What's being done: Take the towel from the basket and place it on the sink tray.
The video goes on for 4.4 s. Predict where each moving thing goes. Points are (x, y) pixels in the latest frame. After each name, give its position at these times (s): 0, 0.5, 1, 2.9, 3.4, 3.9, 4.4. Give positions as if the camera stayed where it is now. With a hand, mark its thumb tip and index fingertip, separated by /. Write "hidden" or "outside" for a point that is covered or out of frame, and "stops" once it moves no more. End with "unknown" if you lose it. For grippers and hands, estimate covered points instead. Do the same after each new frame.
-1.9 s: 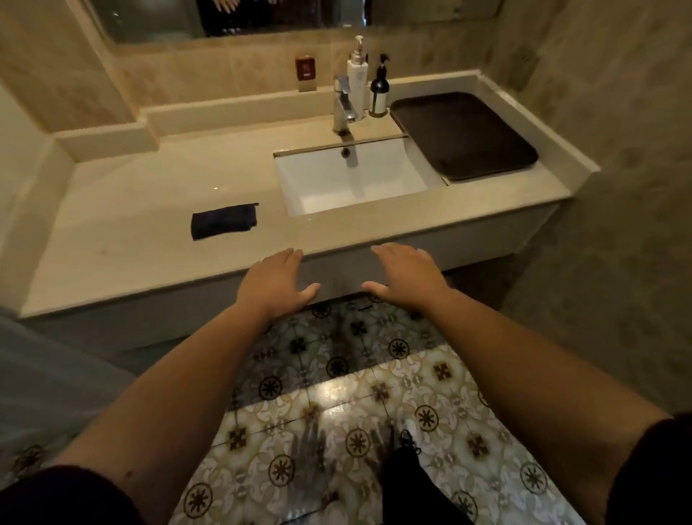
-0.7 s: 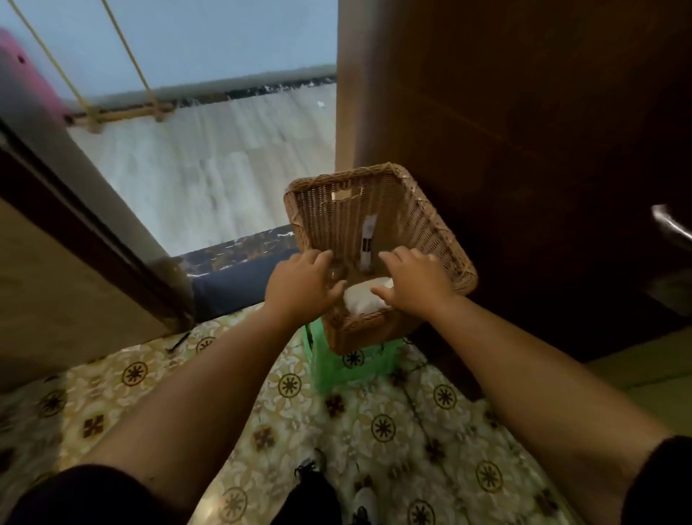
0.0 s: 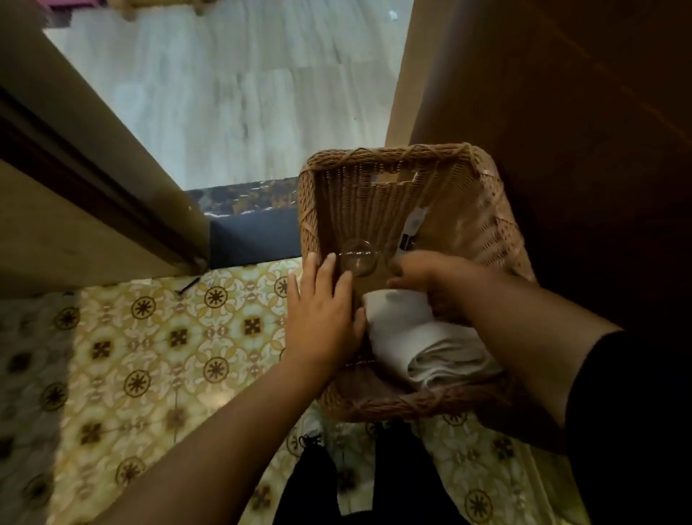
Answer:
folded white towel: (424, 341) (416, 351) (419, 353) hidden hidden outside outside
left hand: (362, 308)/(346, 272) (346, 302)/(324, 267) (344, 299)/(323, 264) unknown
right hand: (386, 284)/(392, 272) (366, 304)/(371, 295) (390, 313)/(377, 296) unknown

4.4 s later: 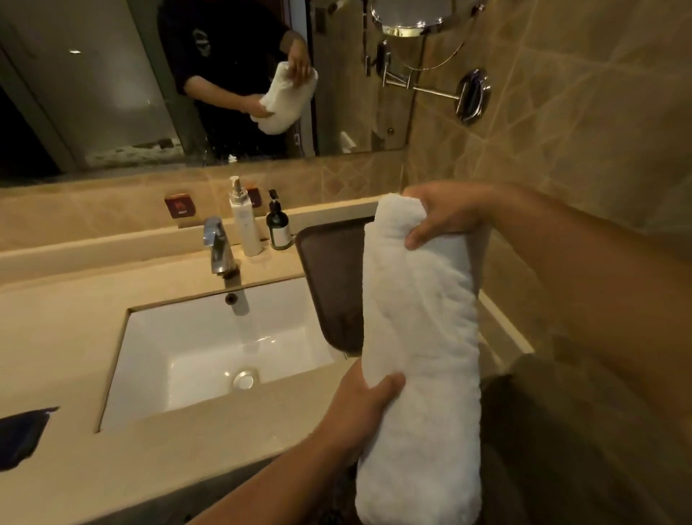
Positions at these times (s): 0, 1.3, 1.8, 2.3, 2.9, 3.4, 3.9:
folded white towel: (422, 357) (411, 267) (415, 272) (412, 266) (408, 273) stops
left hand: (406, 370)/(398, 348) (391, 266)/(388, 264) (396, 274)/(395, 270) (394, 274)/(385, 268) (430, 300)/(406, 290) (367, 267)/(349, 255) (371, 304)/(365, 279)
right hand: (401, 246)/(395, 218) (370, 230)/(364, 219) (375, 238)/(368, 226) (375, 234)/(379, 221) (376, 240)/(378, 228) (381, 233)/(383, 223) (415, 311)/(422, 297)

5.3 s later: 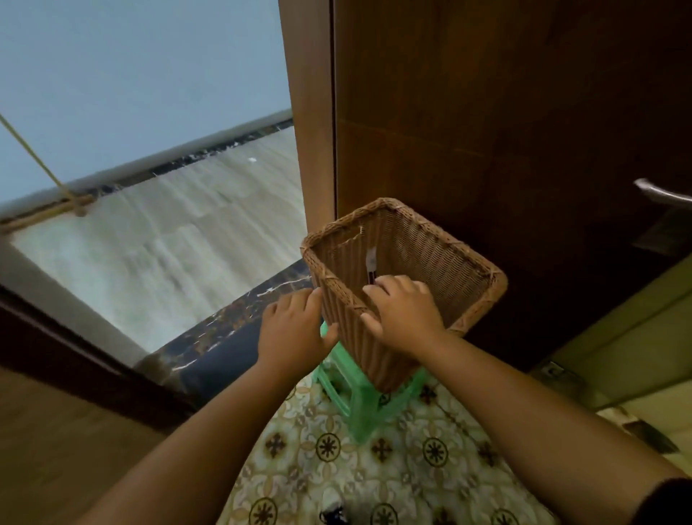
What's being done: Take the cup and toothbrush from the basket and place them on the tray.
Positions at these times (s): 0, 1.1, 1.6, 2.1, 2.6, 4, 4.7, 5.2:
clear plastic cup: hidden (356, 283) (350, 300) (349, 300) (366, 282) hidden hidden hidden
clear plastic cup: hidden (380, 275) (373, 289) (373, 288) (393, 259) outside hidden hidden
toothbrush in white wrapper: (372, 268) (372, 268) (371, 272) (374, 270) (396, 238) outside hidden hidden
left hand: (338, 324)/(319, 291) (380, 290)/(352, 280) (368, 300)/(336, 304) (362, 297)/(332, 304) (384, 278)/(342, 287) unknown
right hand: (364, 313)/(367, 287) (389, 288)/(381, 274) (372, 302)/(369, 280) (366, 300)/(370, 273) (391, 275)/(390, 243) outside unknown

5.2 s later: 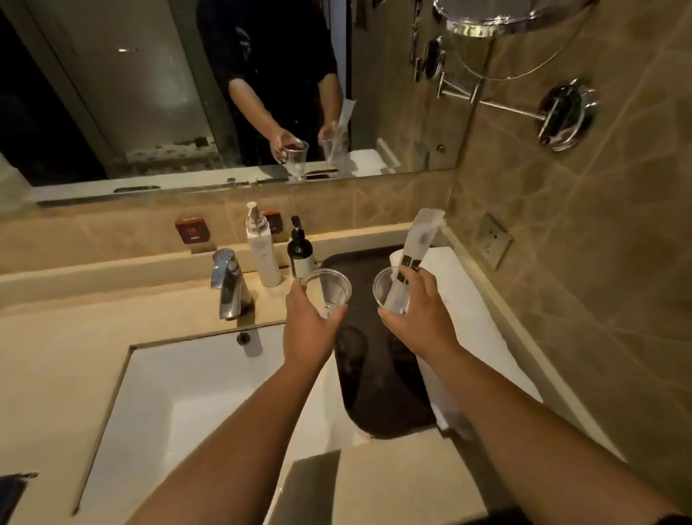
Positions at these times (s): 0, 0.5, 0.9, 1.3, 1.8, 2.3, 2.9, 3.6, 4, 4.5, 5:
clear plastic cup: (325, 292) (338, 268) stops
clear plastic cup: (393, 290) (371, 262) stops
toothbrush in white wrapper: (411, 261) (380, 233) (379, 235) (379, 235) (379, 238) (395, 200) (370, 297) (374, 351) (371, 353) (369, 351) (366, 348)
left hand: (344, 302)/(302, 276) (355, 273)/(320, 255) (353, 271)/(318, 254) (351, 273)/(318, 255) (349, 274)/(317, 254) (353, 276)/(320, 256) (366, 307)/(371, 322) (367, 356)/(367, 368) (366, 361)/(361, 352) (369, 396)/(366, 362) (377, 387)/(368, 362)
right hand: (377, 309)/(401, 267) (363, 269)/(376, 241) (364, 268)/(377, 241) (366, 270)/(378, 240) (378, 225)/(380, 228) (394, 185)/(392, 188) (362, 277)/(363, 285) (374, 336)/(376, 339) (370, 337)/(375, 327) (374, 346)/(367, 330) (371, 352)/(366, 332)

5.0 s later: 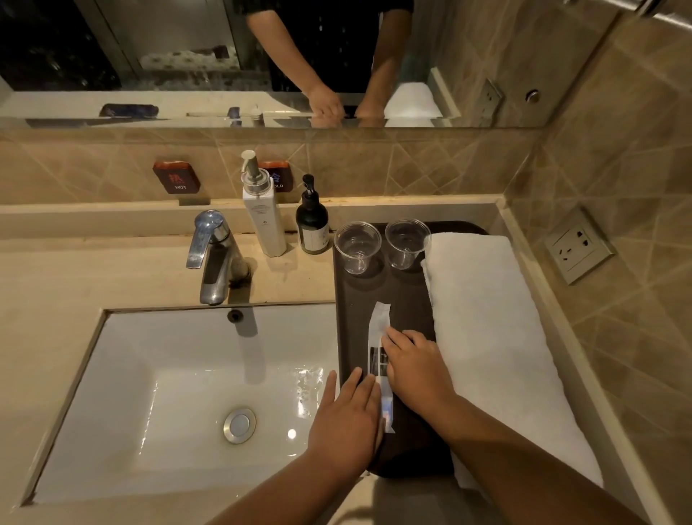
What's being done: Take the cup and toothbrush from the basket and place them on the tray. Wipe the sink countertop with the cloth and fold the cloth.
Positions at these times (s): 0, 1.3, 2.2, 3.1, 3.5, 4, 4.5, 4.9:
left hand: (384, 412)/(377, 374) (155, 454)/(121, 382) outside outside outside outside outside outside
right hand: (383, 360)/(381, 333) (241, 443)/(263, 376) outside outside outside outside/(1, 266) outside outside

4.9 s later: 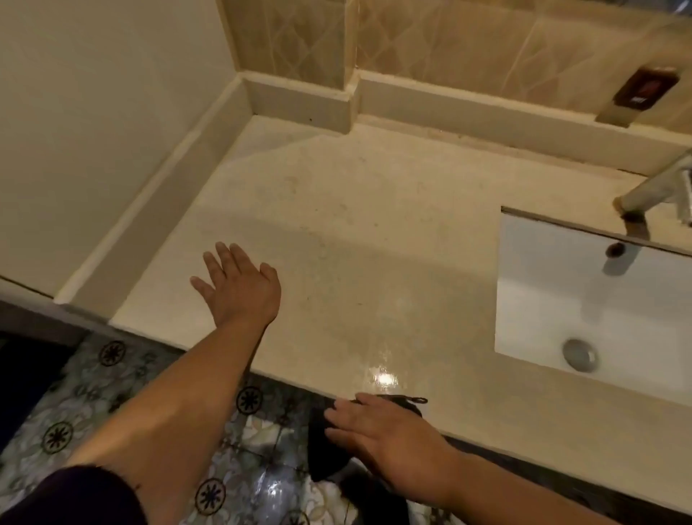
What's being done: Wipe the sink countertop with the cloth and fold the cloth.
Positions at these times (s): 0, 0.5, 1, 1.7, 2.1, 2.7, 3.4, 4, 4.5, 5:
dark navy cloth: (351, 435) (423, 301) (446, 162) (387, 436) (442, 386) (466, 175) (423, 412) (419, 191) (362, 215) (350, 417)
right hand: (353, 443)/(328, 427) (429, 281)/(405, 281) (447, 174)/(442, 156) (392, 468)/(363, 434) (460, 369)/(428, 355) (465, 186)/(461, 169) (424, 444)/(403, 405) (426, 176)/(417, 176) (358, 234)/(349, 214) (345, 438)/(324, 410)

